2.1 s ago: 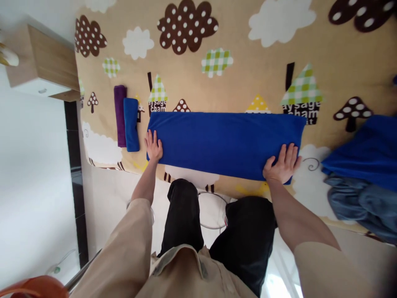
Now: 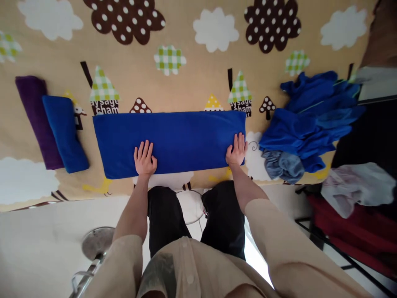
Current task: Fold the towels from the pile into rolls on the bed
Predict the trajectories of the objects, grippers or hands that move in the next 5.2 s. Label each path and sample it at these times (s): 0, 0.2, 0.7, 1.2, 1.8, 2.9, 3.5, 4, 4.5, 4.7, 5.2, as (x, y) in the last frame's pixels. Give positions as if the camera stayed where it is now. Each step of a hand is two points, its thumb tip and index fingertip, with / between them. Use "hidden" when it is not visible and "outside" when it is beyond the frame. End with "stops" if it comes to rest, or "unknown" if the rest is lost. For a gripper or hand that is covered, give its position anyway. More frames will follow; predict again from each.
left hand: (154, 157)/(153, 142) (154, 157)/(152, 142) (154, 158)/(152, 142) (155, 158)/(152, 141) (154, 158)/(151, 142) (155, 158)/(153, 143) (191, 175)/(189, 174) (185, 167)/(188, 173) (181, 181)/(182, 190) (153, 209)/(157, 201) unknown
right hand: (231, 145)/(236, 134) (231, 146)/(235, 135) (152, 137)/(151, 123) (218, 117)/(222, 105) (239, 113)/(240, 109) unknown

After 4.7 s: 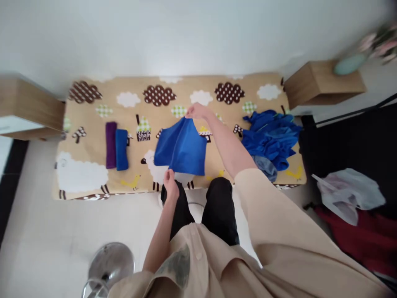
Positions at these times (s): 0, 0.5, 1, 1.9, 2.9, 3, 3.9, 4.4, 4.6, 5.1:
royal blue towel: (180, 147) (174, 130) (207, 184) (206, 201) (183, 128) (182, 136) (183, 151) stops
left hand: (171, 169)/(172, 172) (20, 91)/(27, 94) unknown
right hand: (187, 117)/(188, 116) (288, 63)/(283, 56) unknown

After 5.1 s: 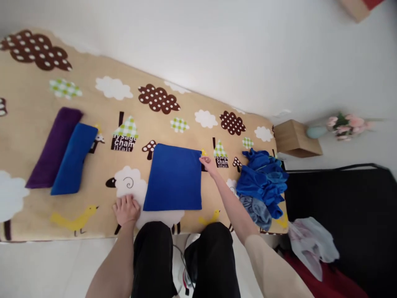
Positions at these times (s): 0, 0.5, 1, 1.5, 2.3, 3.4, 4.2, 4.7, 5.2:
left hand: (132, 200)/(132, 198) (134, 201)/(134, 199) (134, 201)/(134, 200) (134, 201)/(135, 200) (135, 201)/(135, 199) (131, 201)/(132, 199) (198, 173)/(200, 163) (193, 156)/(192, 148) (149, 199)/(144, 194)
right hand: (199, 158)/(201, 159) (201, 151)/(202, 152) (176, 146)/(173, 144) (160, 146)/(158, 145) (203, 154)/(206, 148) (205, 192)/(207, 181) stops

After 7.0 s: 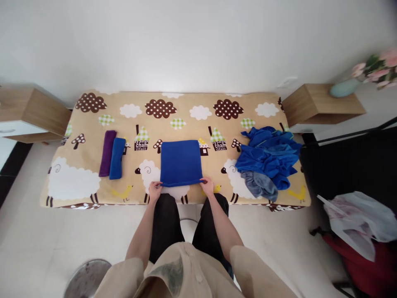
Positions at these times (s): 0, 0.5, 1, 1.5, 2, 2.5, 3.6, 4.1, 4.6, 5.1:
left hand: (161, 186)/(162, 183) (163, 184)/(164, 183) (163, 183)/(162, 182) (163, 179)/(163, 179) (163, 180)/(162, 180) (164, 189)/(167, 182) (160, 188)/(162, 184) (160, 181)/(162, 182) (159, 182)/(161, 183) (167, 187)/(170, 179)
right hand: (201, 183)/(199, 180) (201, 180)/(199, 179) (202, 181)/(202, 180) (203, 176)/(203, 176) (203, 175)/(203, 176) (200, 188)/(193, 183) (202, 184)/(200, 183) (203, 178)/(202, 179) unknown

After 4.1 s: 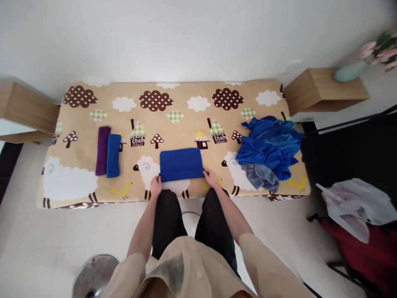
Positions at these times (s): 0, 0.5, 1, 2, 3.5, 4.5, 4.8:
left hand: (159, 177)/(161, 178) (159, 178)/(160, 179) (167, 183)/(169, 175) (162, 174)/(159, 172) (164, 172)/(163, 169) (159, 171)/(161, 174) (159, 172)/(162, 174)

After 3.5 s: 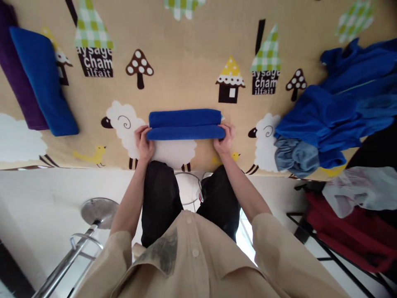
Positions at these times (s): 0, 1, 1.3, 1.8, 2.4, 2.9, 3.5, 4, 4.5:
royal blue towel: (185, 126) (186, 129) (186, 129) (186, 129) (185, 129) (169, 123) (92, 113) (40, 121) (37, 115)
left hand: (152, 136)/(150, 129) (143, 133)/(148, 136) (143, 134)/(149, 136) (132, 136)/(142, 142) (180, 134)/(183, 132) (157, 113)/(161, 112) (63, 137)/(61, 111) outside outside
right hand: (216, 134)/(218, 127) (229, 126)/(225, 133) (230, 129)/(225, 132) (224, 130)/(221, 128) (222, 129)/(220, 127) (224, 130)/(222, 128) (116, 141)/(123, 133) (75, 137)/(82, 132) (78, 141)/(87, 109)

